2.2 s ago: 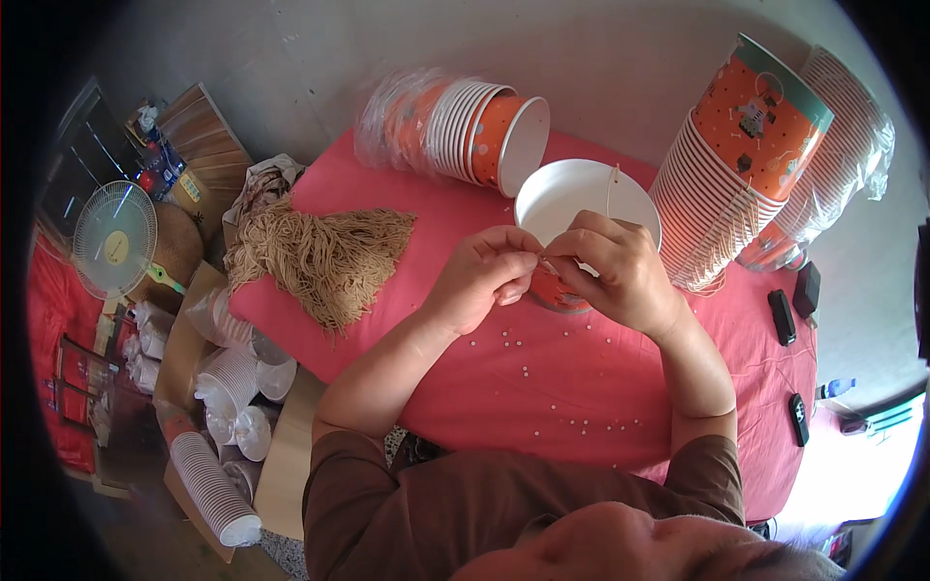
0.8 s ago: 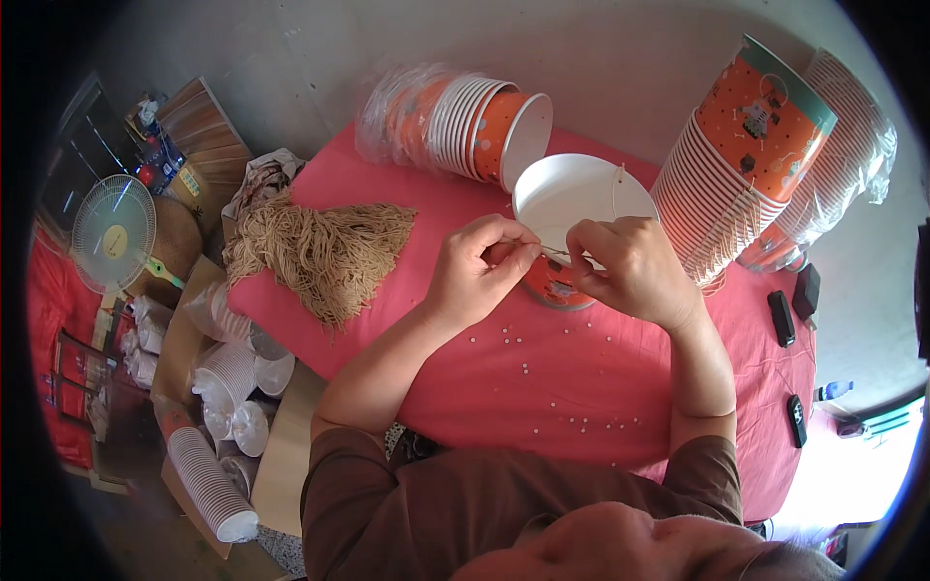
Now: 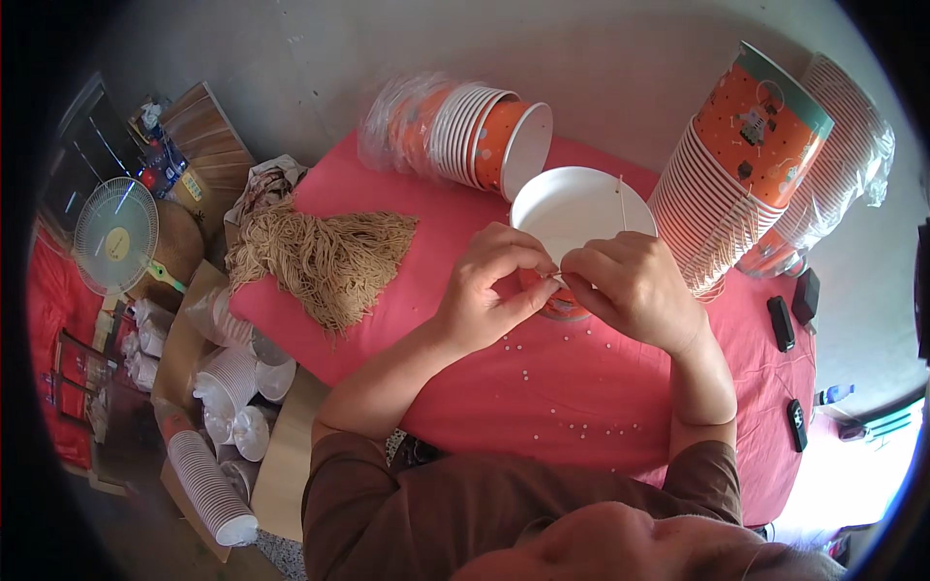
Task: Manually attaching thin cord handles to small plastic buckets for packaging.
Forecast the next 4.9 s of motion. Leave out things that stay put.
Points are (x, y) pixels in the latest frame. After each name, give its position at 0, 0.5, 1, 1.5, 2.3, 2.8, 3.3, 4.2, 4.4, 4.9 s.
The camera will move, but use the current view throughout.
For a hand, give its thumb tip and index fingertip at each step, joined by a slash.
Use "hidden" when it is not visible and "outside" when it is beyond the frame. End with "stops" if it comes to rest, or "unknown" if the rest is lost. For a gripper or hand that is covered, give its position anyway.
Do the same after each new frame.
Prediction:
orange printed paper bucket: (581, 232) (579, 236) (579, 236) (579, 237) (579, 237) (580, 238) (582, 244) (568, 263) (560, 262) (577, 273)
thin tan cord: (561, 276) (571, 262) (582, 251) (576, 265) (595, 253) (612, 242) (612, 236) (580, 248) (574, 246) (597, 229)
left hand: (552, 283)/(547, 269) (548, 278)/(543, 271) (548, 283)/(548, 267) (557, 287)/(553, 281) (547, 279)/(547, 274) (545, 283)/(547, 278) (546, 283)/(546, 275) (531, 240)/(522, 222) (514, 217)/(510, 200) (499, 210)/(514, 181)
right hand: (571, 288)/(578, 269) (590, 267)/(599, 254) (599, 256)/(608, 247) (593, 267)/(602, 256) (619, 251)/(627, 246) unknown

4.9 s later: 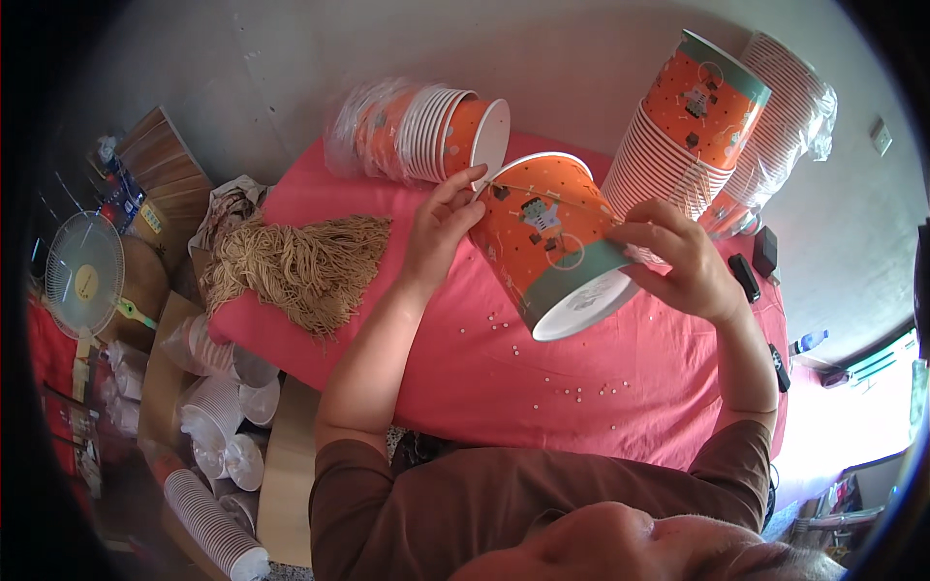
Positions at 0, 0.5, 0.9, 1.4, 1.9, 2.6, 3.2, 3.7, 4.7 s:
orange printed paper bucket: (554, 244) (545, 245) (536, 259) (547, 304) (562, 311) (562, 323) (540, 254) (783, 91) (707, 99)
thin tan cord: (567, 203) (561, 221) (557, 228) (589, 170) (559, 157) (600, 195) (553, 229) hidden hidden
left hand: (475, 197)/(485, 170) (485, 203)/(492, 193) (476, 209)/(478, 197) (520, 269)/(522, 257) (525, 288)/(526, 278) (523, 283)/(525, 267) (463, 195)/(470, 183) (488, 213)/(491, 198) (496, 226)/(501, 221)
right hand: (630, 269)/(613, 231) (627, 280)/(611, 251) (618, 310)/(608, 245) (604, 163)/(602, 162) (565, 150)/(568, 153) (635, 170)/(635, 163) (602, 312)/(595, 265) (860, 111)/(863, 88) (759, 66)/(751, 66)

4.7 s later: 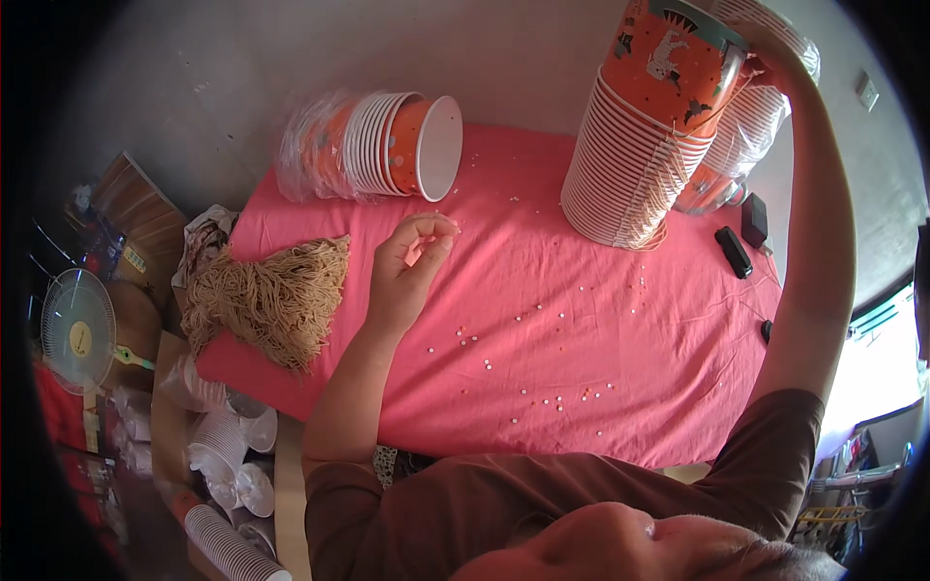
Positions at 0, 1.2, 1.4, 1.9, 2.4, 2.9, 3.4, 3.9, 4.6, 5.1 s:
orange printed paper bucket: (427, 147) (427, 147) (430, 144) (474, 183) (476, 235) (482, 240) (483, 236) (483, 236) (505, 220) (504, 209)
left hand: (447, 240)/(451, 234) (405, 215)/(399, 200) (398, 213)/(391, 195) (392, 208)/(384, 188) (393, 203)/(420, 201) (314, 216)/(317, 206) (323, 289)/(322, 286) (336, 296)/(332, 291) (537, 345)/(536, 342) (458, 267)/(451, 260)
right hand: (729, 24)/(720, 25) (438, 200)/(434, 175) (423, 196)/(423, 183) (510, 224)/(509, 219) (508, 306)/(501, 289) (494, 305)/(493, 288) (493, 303)/(492, 285) (489, 302)/(491, 286) (502, 277)/(498, 251) (497, 263)/(478, 221)

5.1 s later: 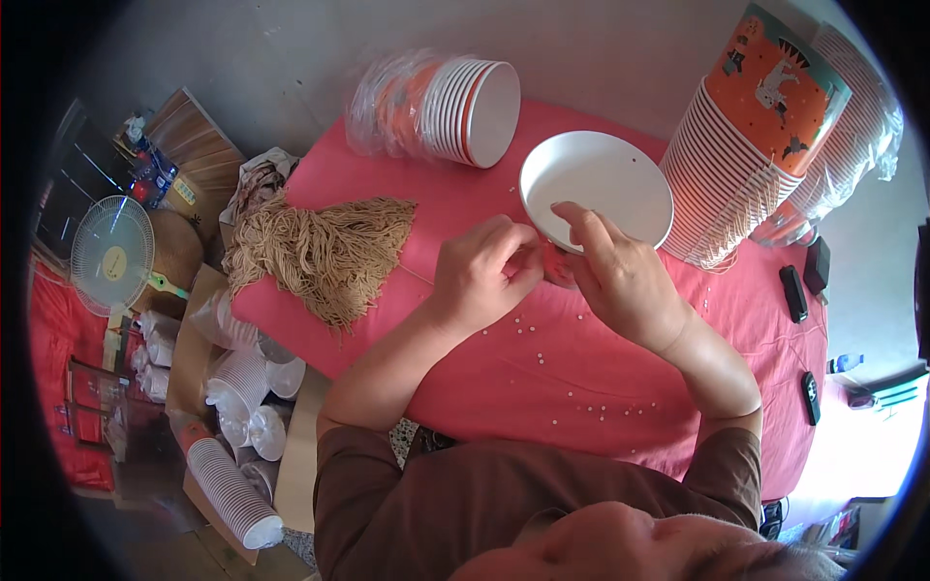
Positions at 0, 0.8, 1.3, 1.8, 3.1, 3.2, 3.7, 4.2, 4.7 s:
thin tan cord: (424, 280) (546, 243) (533, 246) (655, 223) (625, 299) (625, 297) (626, 293) (613, 266) (610, 265)
left hand: (533, 254)/(530, 245) (539, 248)/(529, 248) (548, 249)/(532, 234) (534, 249)/(524, 235) (530, 256)/(527, 246) (534, 265)/(531, 254) (516, 242)/(514, 237) (558, 226)/(559, 223) (569, 254)/(567, 248)
right hand: (576, 258)/(566, 210) (570, 233)/(562, 233) (579, 217)/(576, 216) (821, 186)/(811, 173) (615, 271)/(626, 265) (615, 269)/(626, 264) (616, 263)/(620, 260) (606, 221)/(610, 209) (595, 214)/(598, 205)

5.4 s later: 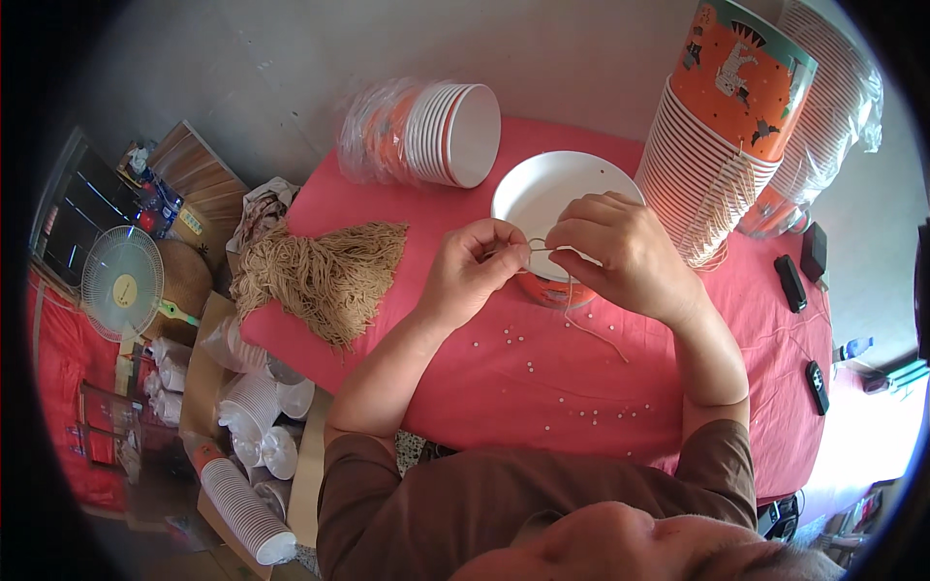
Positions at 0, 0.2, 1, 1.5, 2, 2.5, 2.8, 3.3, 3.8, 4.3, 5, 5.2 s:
thin tan cord: (570, 290) (573, 281) (564, 295) (549, 300) (547, 303) (542, 306) (551, 311) (544, 313) (565, 313) (567, 308) (581, 310) (581, 306)
left hand: (524, 248)/(525, 247) (526, 254)/(530, 251) (533, 266)/(539, 256) (534, 269)/(530, 263) (525, 270)/(518, 261) (521, 275)/(516, 271) (526, 273)/(524, 264) (520, 272)/(521, 261) (507, 256)/(508, 253) (503, 249)/(513, 247) (517, 252)/(516, 243) (514, 248)/(513, 238)
right hand: (562, 259)/(564, 247) (574, 245)/(575, 235) (556, 257)/(560, 248) (552, 259)/(553, 251) (547, 262)/(545, 255) (542, 273)/(539, 260) (540, 268)/(542, 267) (532, 266)/(543, 265) (530, 274)/(536, 256) (540, 262)/(533, 246) (544, 257)/(548, 245) (551, 252)/(550, 241)

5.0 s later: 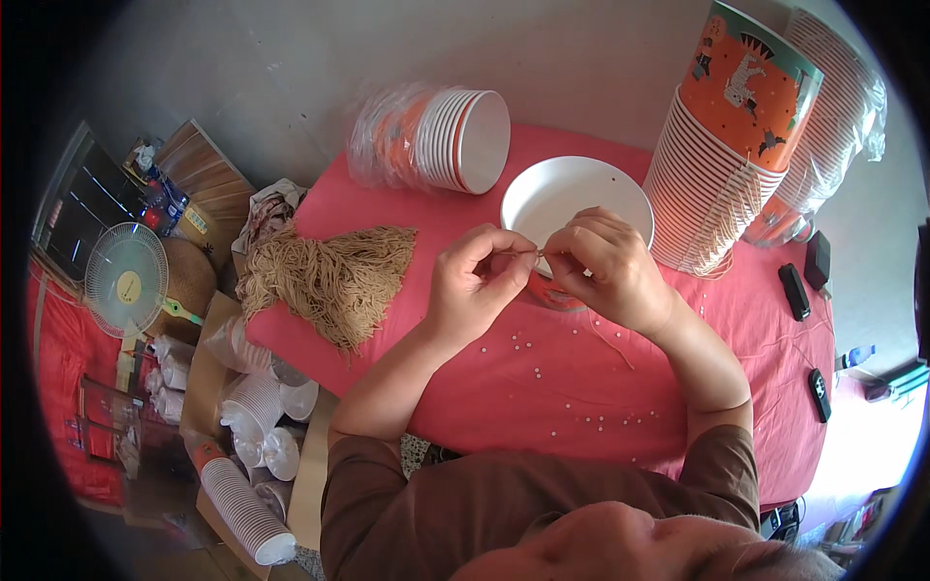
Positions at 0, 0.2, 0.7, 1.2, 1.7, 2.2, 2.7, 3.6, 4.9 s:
orange printed paper bucket: (575, 228) (575, 228) (577, 228) (575, 234) (575, 234) (573, 236) (581, 237) (579, 221) (557, 218)
thin tan cord: (590, 317) (590, 312) (558, 244) (552, 268) (554, 267) (607, 227) (630, 203) (629, 223) (648, 159)
left hand: (528, 259)/(527, 249) (525, 254)/(524, 245) (527, 258)/(523, 252) (541, 272)/(537, 255) (535, 272)/(532, 262) (538, 277)/(534, 270) (538, 287)/(536, 278) (543, 273)/(528, 236) (497, 252)/(506, 221)
right hand: (554, 264)/(559, 252) (561, 259)/(561, 248) (577, 252)/(573, 237) (571, 281)/(567, 260) (575, 285)/(569, 260) (634, 224)/(643, 214) (661, 192)/(668, 190) (670, 227)/(671, 212) (722, 208)/(726, 175)

